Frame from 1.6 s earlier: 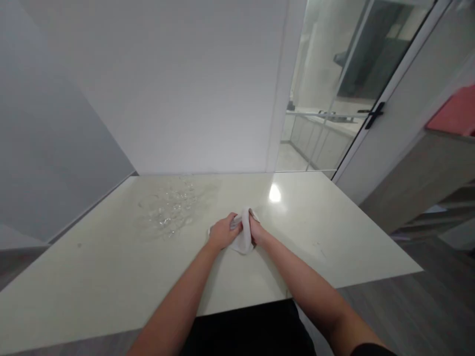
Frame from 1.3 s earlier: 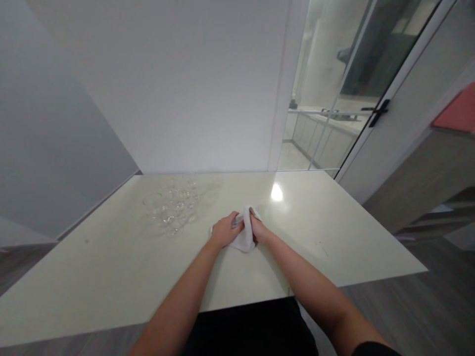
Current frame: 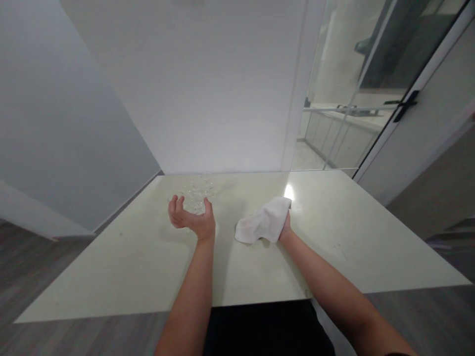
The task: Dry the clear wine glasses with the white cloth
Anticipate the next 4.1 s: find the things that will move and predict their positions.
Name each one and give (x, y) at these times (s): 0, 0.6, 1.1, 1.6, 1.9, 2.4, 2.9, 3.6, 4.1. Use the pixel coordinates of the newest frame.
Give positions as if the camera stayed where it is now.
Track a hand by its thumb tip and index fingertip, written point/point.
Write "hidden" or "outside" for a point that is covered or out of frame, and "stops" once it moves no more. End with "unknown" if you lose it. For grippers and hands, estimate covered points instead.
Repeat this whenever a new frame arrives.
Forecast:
white cloth: (265, 222) (264, 222) (264, 222) (265, 220) (267, 219) (270, 213) (274, 212) (269, 218) (267, 223)
clear wine glass: (190, 207) (187, 205) (206, 207) (244, 214) (255, 222) (262, 218) stops
left hand: (206, 201)/(183, 198) (195, 207)/(174, 201) (213, 206)/(198, 203) (249, 218)/(243, 209) (255, 219)/(243, 205) (262, 219)/(263, 204) (258, 214)/(256, 221) (249, 211)/(250, 212) (258, 218)/(253, 218)

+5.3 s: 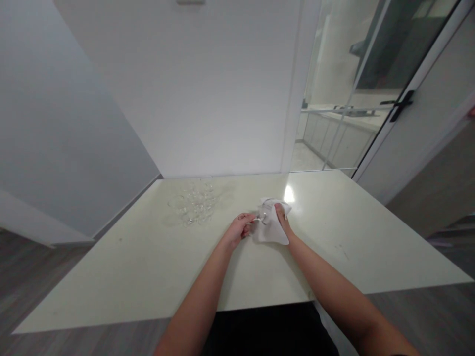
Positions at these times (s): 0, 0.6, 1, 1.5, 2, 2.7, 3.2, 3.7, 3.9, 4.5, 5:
white cloth: (271, 222) (266, 226) (265, 226) (266, 224) (263, 229) (262, 226) (264, 229) (262, 234) (261, 237) (267, 244) (267, 245)
clear wine glass: (263, 217) (261, 219) (260, 217) (259, 220) (258, 220) (257, 217) (260, 219) (258, 220) (253, 224) (258, 223) (258, 220)
left hand: (256, 215)/(252, 218) (251, 213)/(250, 221) (242, 207)/(247, 217) (254, 218)/(254, 224) (242, 206)/(250, 212) (239, 206)/(246, 212) (258, 220)/(256, 222) (241, 204)/(248, 213) (240, 205)/(241, 211) (263, 221)/(258, 219) (266, 224)/(259, 215)
right hand: (272, 208)/(268, 210) (268, 211)/(266, 210) (258, 221)/(260, 215) (267, 209)/(264, 212) (261, 216)/(262, 214) (258, 222)/(260, 212) (269, 208)/(267, 212) unknown

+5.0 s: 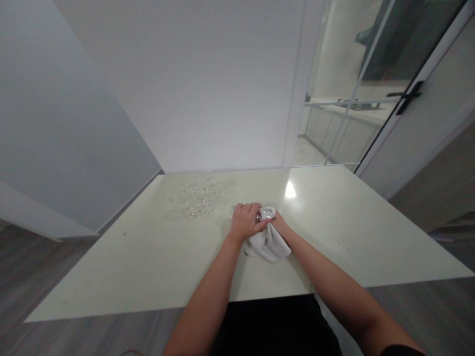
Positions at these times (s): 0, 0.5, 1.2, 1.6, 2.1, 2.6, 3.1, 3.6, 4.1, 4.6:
white cloth: (269, 240) (269, 240) (269, 237) (270, 239) (269, 241) (264, 209) (257, 220) (260, 231) (259, 236) (257, 217)
clear wine glass: (259, 216) (260, 214) (260, 218) (261, 215) (258, 218) (253, 213) (252, 214) (254, 212) (254, 212) (250, 211)
left hand: (268, 219)/(261, 211) (271, 221)/(262, 207) (271, 224)/(264, 215) (271, 223)/(264, 211) (267, 218)/(258, 215) (267, 222)/(252, 205) (246, 205)/(253, 202) (259, 208)/(253, 198) (259, 207)/(255, 199) (250, 203)/(242, 193)
right hand: (259, 217)/(260, 219) (261, 214)/(262, 216) (262, 219)/(264, 219) (264, 218)/(264, 218) (260, 223)/(259, 221) (265, 207)/(259, 206) (253, 225)/(250, 220) (255, 224)/(252, 221) (253, 223)/(251, 220) (257, 212)/(255, 209)

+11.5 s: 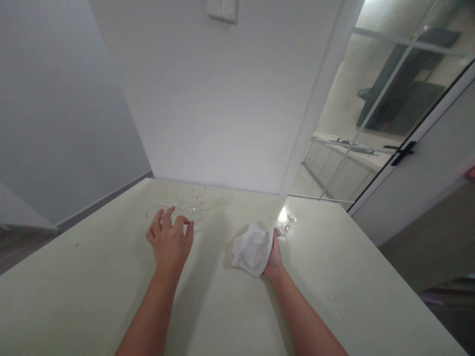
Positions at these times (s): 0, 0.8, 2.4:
white cloth: (252, 249) (261, 246) (271, 245)
clear wine glass: (174, 222) (249, 245) (262, 240)
left hand: (191, 224)/(188, 225) (259, 240)/(253, 225) (260, 245)/(259, 247)
right hand: (272, 230)/(252, 232) (271, 232)/(251, 232) (279, 230)/(272, 229)

